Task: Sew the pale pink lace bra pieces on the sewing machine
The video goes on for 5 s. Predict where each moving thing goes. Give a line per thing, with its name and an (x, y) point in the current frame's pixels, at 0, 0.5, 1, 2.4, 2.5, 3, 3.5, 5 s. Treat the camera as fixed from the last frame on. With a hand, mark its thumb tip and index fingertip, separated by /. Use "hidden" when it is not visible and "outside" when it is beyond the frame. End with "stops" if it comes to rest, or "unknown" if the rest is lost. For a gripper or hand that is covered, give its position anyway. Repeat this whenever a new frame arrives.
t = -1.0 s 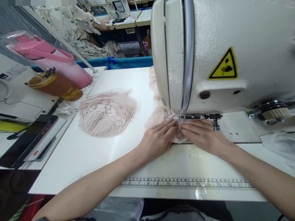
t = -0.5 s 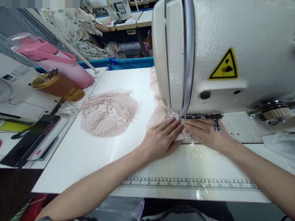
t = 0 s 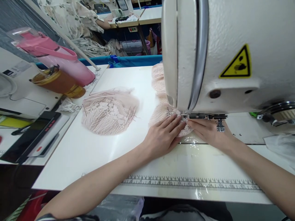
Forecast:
left hand: (181, 135)/(186, 124) (178, 135)/(181, 132) (174, 133)/(182, 125) (179, 134)/(183, 124) (180, 134)/(185, 123) (178, 135)/(184, 130) (173, 131)/(180, 126) (177, 135)/(185, 125)
right hand: (194, 126)/(190, 126) (196, 126)/(188, 127) (189, 132)/(185, 134) (194, 127)/(188, 126) stops

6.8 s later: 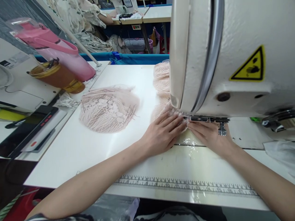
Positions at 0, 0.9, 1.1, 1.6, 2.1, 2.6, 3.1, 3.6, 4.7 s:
pale pink lace bra piece: (168, 117) (167, 114) (167, 113) (168, 113) (167, 113) (172, 108) (164, 105) stops
pale pink lace bra piece: (109, 110) (109, 110) (109, 110) (109, 110) (109, 110) (109, 110) (105, 110) (127, 122) (176, 143)
left hand: (178, 135)/(186, 125) (174, 132)/(180, 124) (175, 132)/(180, 123) (177, 135)/(182, 125) (177, 133)/(180, 123) (179, 112)/(176, 112) (128, 114)/(126, 106) (131, 124)/(136, 130) (186, 137)/(186, 124)
right hand: (192, 127)/(190, 127) (188, 134)/(183, 125) (188, 133)/(184, 123) (186, 133)/(184, 125) (187, 133)/(183, 123) (192, 127)/(191, 122) (198, 129)/(190, 125) unknown

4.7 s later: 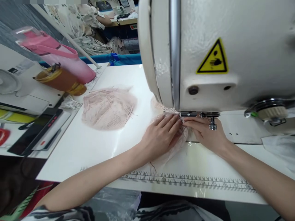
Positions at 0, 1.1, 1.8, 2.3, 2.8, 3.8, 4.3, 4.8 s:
pale pink lace bra piece: (170, 140) (168, 136) (166, 131) (164, 126) (163, 126) (164, 125) (163, 125) (162, 123)
left hand: (181, 133)/(181, 121) (179, 132)/(181, 119) (147, 146)/(156, 144) (170, 128)/(166, 137) (171, 134)/(181, 125) (174, 134)/(181, 123) (176, 133)/(182, 122) (172, 132)/(180, 123)
right hand: (193, 124)/(182, 124) (191, 125)/(181, 124) (188, 135)/(184, 139) (189, 136)/(181, 133) (184, 133)/(179, 136) (186, 131)/(182, 133) (188, 126)/(187, 129) (185, 130)/(179, 131)

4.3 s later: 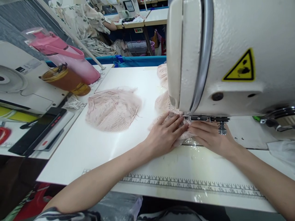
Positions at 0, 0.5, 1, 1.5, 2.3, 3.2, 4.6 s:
pale pink lace bra piece: (171, 127) (169, 126) (168, 124) (167, 123) (168, 123) (167, 122) (169, 124)
left hand: (182, 136)/(188, 125) (178, 135)/(185, 126) (177, 132)/(183, 124) (178, 133)/(181, 123) (179, 136)/(183, 123) (176, 132)/(181, 131) (179, 143)/(185, 127)
right hand: (195, 130)/(193, 132) (191, 133)/(185, 134) (192, 133)/(184, 134) (194, 131)/(186, 132) (195, 130)/(188, 127) (194, 130)/(186, 129) (184, 145)/(180, 147)

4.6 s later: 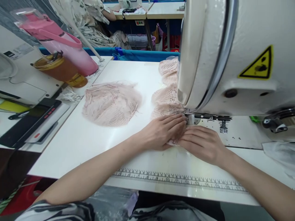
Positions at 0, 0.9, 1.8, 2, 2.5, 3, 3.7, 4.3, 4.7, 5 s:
pale pink lace bra piece: (170, 122) (171, 122) (170, 120) (170, 120) (170, 119) (168, 117) (168, 117) (168, 116) stops
left hand: (178, 140)/(186, 124) (177, 140)/(186, 125) (181, 139)/(188, 123) (181, 139)/(188, 123) (182, 138)/(189, 128) (177, 135)/(183, 127) (178, 133)/(183, 123) stops
right hand: (183, 142)/(180, 144) (186, 139)/(182, 143) (195, 134)/(189, 138) (196, 131)/(191, 134) (193, 130)/(192, 132) (191, 135)/(183, 137) (192, 131)/(184, 132) (193, 125)/(190, 126) (193, 124)/(189, 122) (193, 127)/(189, 123)

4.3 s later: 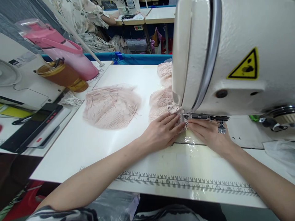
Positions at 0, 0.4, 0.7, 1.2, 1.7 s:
right hand: (192, 126)/(189, 127) (192, 125)/(188, 123) (193, 128)/(188, 124) (190, 131)/(188, 128) (189, 132)/(186, 126)

